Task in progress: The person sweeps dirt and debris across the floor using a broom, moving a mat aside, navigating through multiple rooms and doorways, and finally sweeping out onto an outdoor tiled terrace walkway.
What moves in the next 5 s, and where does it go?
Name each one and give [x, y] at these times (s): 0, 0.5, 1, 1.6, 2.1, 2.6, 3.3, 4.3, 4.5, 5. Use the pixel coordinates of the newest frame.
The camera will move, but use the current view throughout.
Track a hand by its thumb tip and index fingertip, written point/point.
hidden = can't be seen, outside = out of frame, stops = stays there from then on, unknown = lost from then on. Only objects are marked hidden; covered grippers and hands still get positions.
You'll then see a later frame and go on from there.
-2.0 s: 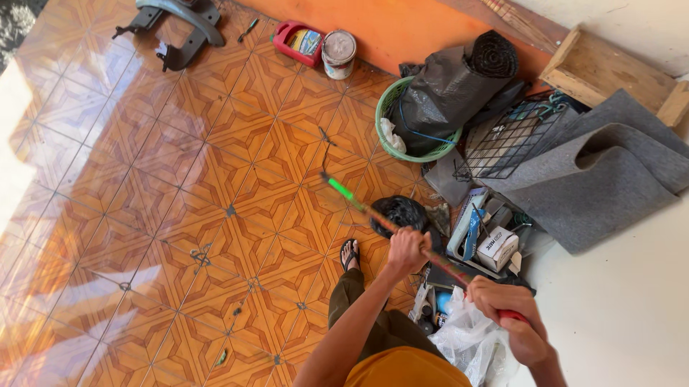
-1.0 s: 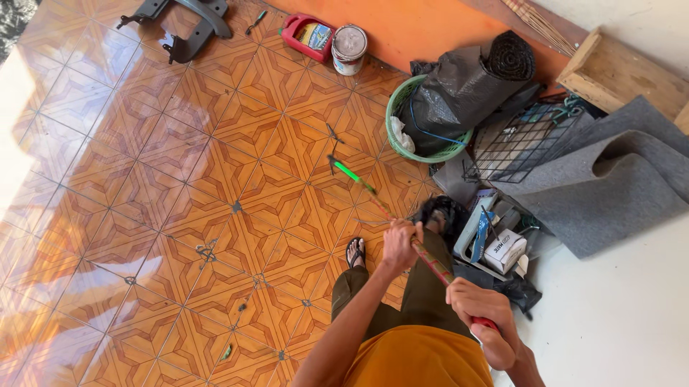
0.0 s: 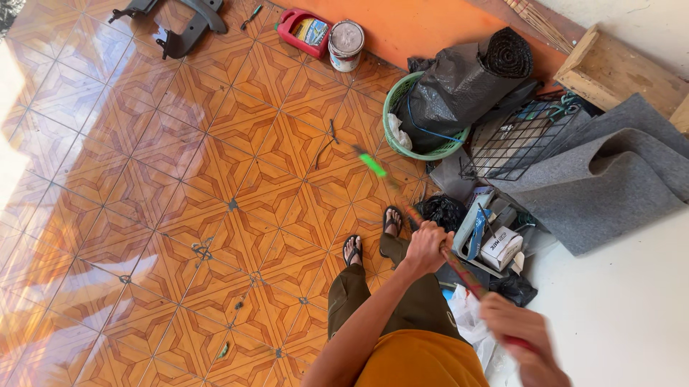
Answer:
broom with green head and wooden handle: [415, 215] [384, 235] [442, 226] [421, 240] [337, 275] [414, 179] [337, 154] [266, 86] [232, 129] outside
left hand: [451, 237]/[439, 248] [425, 259]/[414, 263] [468, 258]/[461, 262] [456, 273]/[452, 275] [374, 281]/[368, 276] [464, 198]/[439, 202] [371, 168]/[365, 172] [322, 91]/[315, 109] [293, 132]/[282, 141] outside
right hand: [511, 348]/[516, 340] [497, 334]/[494, 332] [511, 344]/[516, 337] [593, 360]/[584, 356] [454, 305]/[455, 310] [566, 240]/[559, 246] [451, 99]/[453, 112] [336, 9]/[340, 26] [305, 45]/[312, 56] outside

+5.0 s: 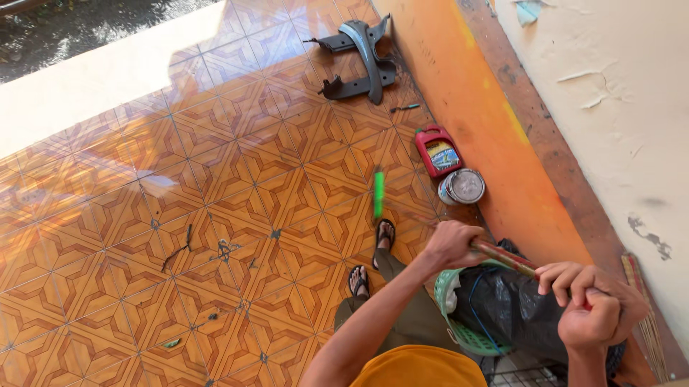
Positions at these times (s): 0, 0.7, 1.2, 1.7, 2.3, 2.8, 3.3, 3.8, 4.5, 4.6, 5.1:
broom with green head and wooden handle: [441, 231] [343, 185] [409, 118] [338, 89] [309, 60] [269, 70] [244, 29] outside outside outside outside
left hand: [484, 251]/[467, 245] [376, 202]/[369, 205] [445, 134]/[436, 146] [371, 109]/[364, 125] [358, 72]/[354, 88] [310, 86]/[307, 103] [293, 44]/[289, 59] [290, 19]/[284, 32] outside outside outside/[189, 1]
right hand: [577, 288]/[569, 298] [440, 177]/[443, 189] [542, 86]/[537, 98] [378, 69]/[379, 81] outside [306, 24]/[308, 33] outside outside outside outside outside

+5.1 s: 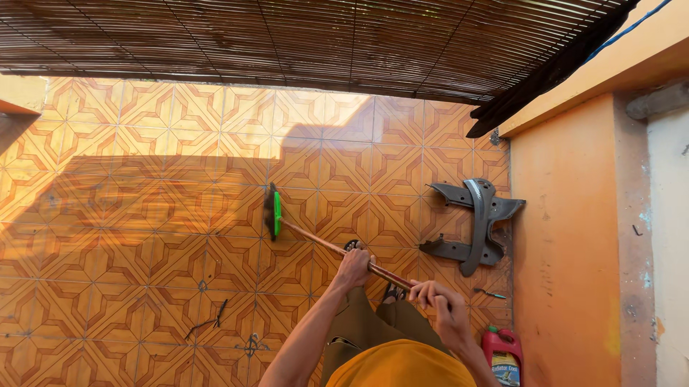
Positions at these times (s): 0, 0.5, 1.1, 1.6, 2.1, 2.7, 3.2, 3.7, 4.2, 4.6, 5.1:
broom with green head and wooden handle: [339, 250] [443, 213] [414, 173] [522, 159] [582, 149] [561, 138] [546, 134] [519, 146] [498, 171] [535, 176] [483, 183]
left hand: [378, 255]/[368, 267] [478, 227]/[458, 239] [442, 189]/[428, 201] [550, 202]/[531, 194] [544, 177]/[561, 163] [502, 174]/[512, 162] [484, 176]/[486, 163] [468, 184]/[471, 170] [443, 208]/[441, 197] [441, 207]/[440, 200] [426, 212]/[425, 205]
right hand: [436, 296]/[437, 307] [541, 266]/[531, 277] [550, 193]/[529, 196] [571, 171]/[551, 186] [570, 181]/[568, 180] [545, 164]/[547, 160] [537, 152]/[545, 148] [522, 173]/[518, 170] [498, 194]/[502, 193] [534, 196]/[529, 191] [516, 206]/[506, 203]

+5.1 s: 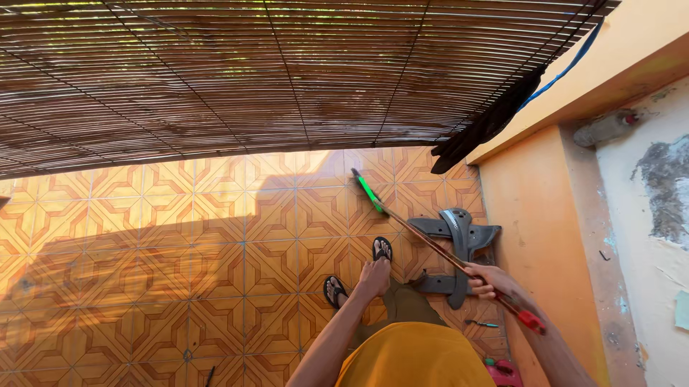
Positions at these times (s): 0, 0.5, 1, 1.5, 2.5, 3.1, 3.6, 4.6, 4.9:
broom with green head and wooden handle: [434, 246] [410, 236] [376, 253] [402, 192] [342, 275] [328, 276] [325, 238] [282, 154] [231, 173]
left hand: [385, 277]/[384, 269] [370, 283]/[371, 266] [378, 272]/[367, 244] [347, 295]/[337, 281] [362, 279]/[358, 282] [345, 277]/[338, 283] [370, 227]/[370, 235] [322, 143]/[321, 165] [269, 161]/[271, 178]
right hand: [467, 269]/[459, 264] [415, 263]/[415, 260] [412, 273]/[406, 271] [398, 208]/[401, 212] [363, 288]/[366, 291] [410, 247]/[378, 274] [332, 254]/[356, 274] [278, 147]/[299, 158] [225, 173]/[247, 179]

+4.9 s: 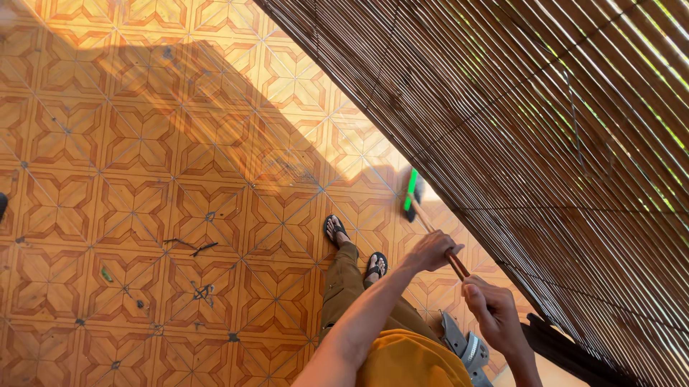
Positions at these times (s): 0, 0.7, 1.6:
broom with green head and wooden handle: [438, 241] [351, 181] [293, 146]
left hand: [462, 248]/[445, 256] [395, 196]/[388, 207] [340, 162]/[334, 169]
right hand: [467, 287]/[474, 306] [421, 205]/[431, 241] [370, 158]/[374, 191]

